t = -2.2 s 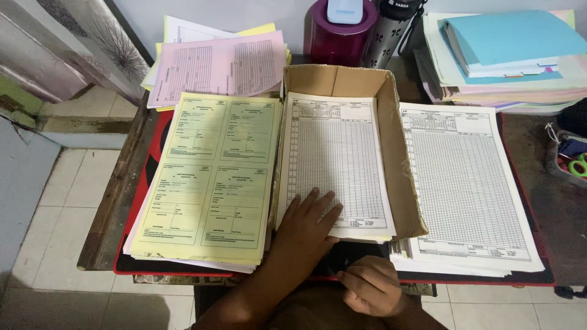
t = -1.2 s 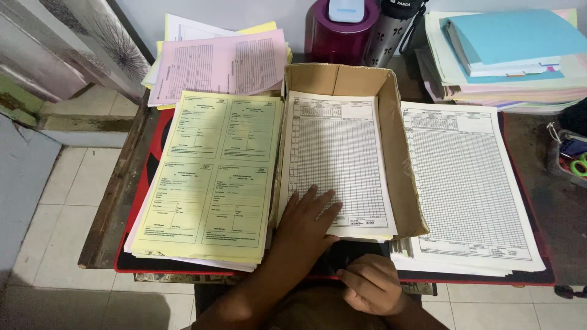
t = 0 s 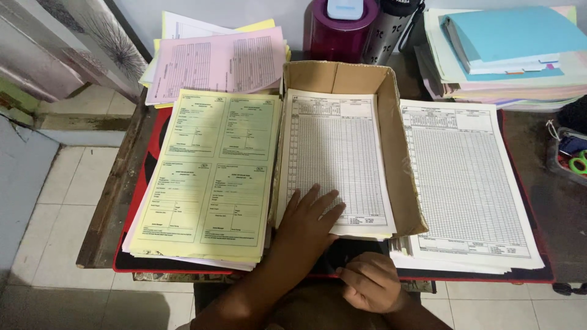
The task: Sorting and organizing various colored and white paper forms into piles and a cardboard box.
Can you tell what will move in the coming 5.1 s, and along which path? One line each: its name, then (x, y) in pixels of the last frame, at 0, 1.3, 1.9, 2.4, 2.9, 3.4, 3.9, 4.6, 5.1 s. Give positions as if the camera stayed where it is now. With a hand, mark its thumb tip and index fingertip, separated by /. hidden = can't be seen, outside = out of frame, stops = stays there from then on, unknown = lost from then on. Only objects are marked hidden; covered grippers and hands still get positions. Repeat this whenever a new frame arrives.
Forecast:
left hand: (331, 238)/(342, 206) (335, 239)/(342, 213) (333, 237)/(342, 215) (334, 236)/(343, 214) (333, 236)/(342, 214) (348, 273)/(357, 261) (237, 265)/(242, 241) (204, 269)/(206, 239) (196, 269)/(203, 246)
right hand: (348, 276)/(341, 275) (346, 281)/(339, 274) (348, 276)/(341, 273) (348, 275)/(339, 272) (350, 274)/(338, 273) (352, 296)/(344, 281) (437, 271)/(429, 267) (462, 270)/(458, 241) (482, 261)/(468, 244)

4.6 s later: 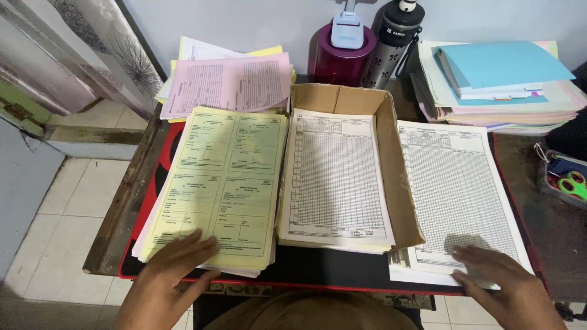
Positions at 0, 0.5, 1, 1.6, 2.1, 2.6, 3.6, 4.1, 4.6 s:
pale green four-panel form: (223, 182) (224, 182) (223, 182) (224, 180) (224, 181) (224, 181) (223, 195) stops
white grid form: (457, 195) (457, 193) (455, 191) (456, 192) (456, 194) (455, 194) hidden (488, 200) (486, 200)
left hand: (214, 276)/(218, 247) (206, 276)/(215, 253) (208, 276)/(214, 247) (197, 271)/(210, 249) (199, 260)/(202, 244) (205, 262)/(198, 234) (182, 257)/(186, 242) (179, 265)/(213, 233) (196, 250)/(203, 237)
right hand: (461, 285)/(456, 256) (480, 277)/(466, 260) (477, 272)/(471, 263) (470, 284)/(465, 271) (475, 280)/(466, 267) (470, 281)/(463, 261) unknown

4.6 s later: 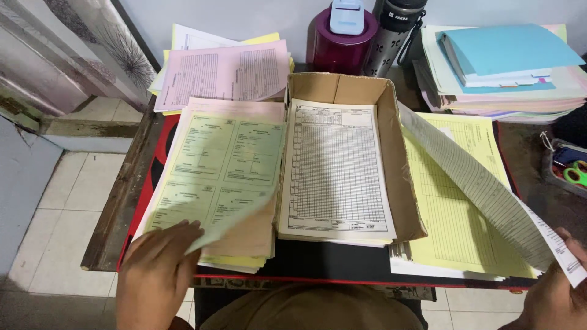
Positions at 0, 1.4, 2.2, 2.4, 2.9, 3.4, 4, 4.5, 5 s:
pale green four-panel form: (218, 188) (337, 176) (335, 114) (332, 110) (332, 110) hidden hidden hidden hidden
white grid form: (491, 191) (461, 185) (351, 185) (346, 183) (334, 180) (336, 164) stops
pink form: (240, 111) (240, 111) (240, 111) (240, 111) (240, 111) (240, 111) (240, 111) (225, 170) (223, 173)
yellow lined table form: (454, 200) (454, 200) (454, 200) (454, 200) (454, 200) (454, 200) (454, 200) (454, 200) (462, 183)
left hand: (193, 246)/(200, 232) (342, 259)/(355, 225) (335, 254)/(341, 235) (336, 280)/(348, 247) (244, 310)/(251, 297) (222, 249)/(220, 233) (208, 261)/(215, 241) (202, 255)/(206, 248) (206, 260)/(198, 254)
right hand: (568, 244)/(560, 236) (502, 296)/(518, 280) (347, 241)/(339, 229) (342, 244)/(332, 229) (324, 255)/(315, 221) (345, 272)/(338, 244) (463, 275)/(451, 247) (464, 279)/(455, 250) (482, 274)/(469, 254)

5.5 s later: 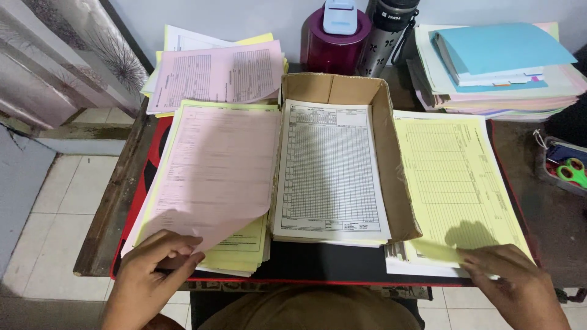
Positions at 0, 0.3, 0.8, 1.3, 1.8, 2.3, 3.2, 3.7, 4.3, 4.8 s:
pink form: (216, 176) (214, 174) (215, 174) (211, 174) (207, 169) (212, 148) (342, 168) (335, 170) stops
yellow lined table form: (455, 186) (458, 181) (485, 184) (359, 167) (330, 174) (328, 170) (290, 144) hidden hidden hidden
left hand: (200, 259)/(199, 246) (195, 260)/(203, 245) (202, 258)/(206, 249) (209, 258)/(211, 235) (194, 246)/(207, 229) (199, 242)/(201, 249) (337, 250)/(345, 239) (330, 244)/(337, 224) (333, 248)/(343, 223) (277, 320)/(291, 309)
right hand: (475, 269)/(463, 252) (506, 256)/(497, 239) (557, 245)/(562, 243) (370, 247)/(360, 223) (319, 247)/(308, 224) (306, 247)/(302, 227) (330, 307)/(327, 292) (335, 304)/(329, 289) (334, 302)/(329, 289) (432, 311)/(421, 309)

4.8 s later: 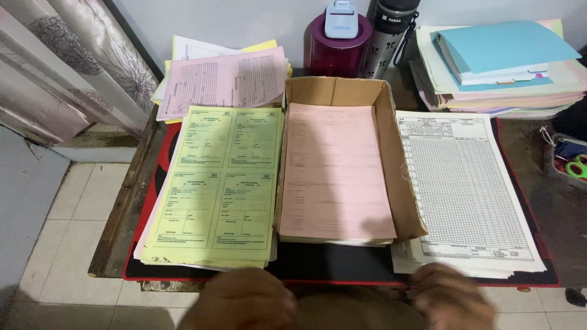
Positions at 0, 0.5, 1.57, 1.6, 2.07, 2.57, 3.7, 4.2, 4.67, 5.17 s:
yellow four-panel form: (223, 178) (223, 178) (223, 181) (223, 181) (224, 182) (222, 180) (339, 188) (347, 189) (340, 180) (333, 176)
white grid form: (460, 183) (460, 183) (458, 185) (458, 183) (459, 184) (462, 191) hidden (498, 172) (506, 184) (513, 195)
left hand: (280, 315)/(294, 306) (227, 272)/(228, 244) (215, 261)/(212, 252) (216, 262)/(211, 252) (215, 261)/(212, 245) (182, 251)/(199, 227) (332, 259)/(341, 244) (342, 246)/(349, 237) (334, 244)/(346, 229) (336, 248)/(344, 221)
right hand: (434, 307)/(424, 306) (457, 275)/(448, 241) (482, 270)/(472, 255) (485, 266)/(476, 253) (494, 253)/(492, 241) (479, 276)/(461, 243) unknown

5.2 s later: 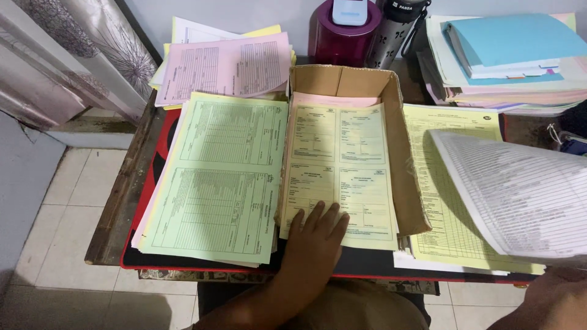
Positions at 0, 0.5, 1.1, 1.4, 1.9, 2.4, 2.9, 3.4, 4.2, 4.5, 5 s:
yellow four-panel form: (338, 171) (337, 168) (291, 170) (331, 100) (331, 100) (331, 100) hidden hidden hidden hidden hidden
white grid form: (518, 194) (538, 193) (358, 164) (337, 176) (336, 167) (337, 166) (337, 164) stops
left hand: (336, 243)/(346, 217) (340, 241)/(345, 214) (341, 245)/(342, 223) (347, 251)/(343, 229) (346, 269)/(348, 250) (359, 308)/(338, 296) stops
right hand: (557, 277)/(570, 266) (577, 248)/(556, 277) (359, 238)/(340, 217) (339, 242)/(321, 222) (337, 240)/(317, 215) (328, 242)/(313, 216) (333, 244)/(320, 216) (333, 235)/(322, 215) (339, 241)/(335, 211) (334, 243)/(342, 198) (333, 242)/(341, 196)

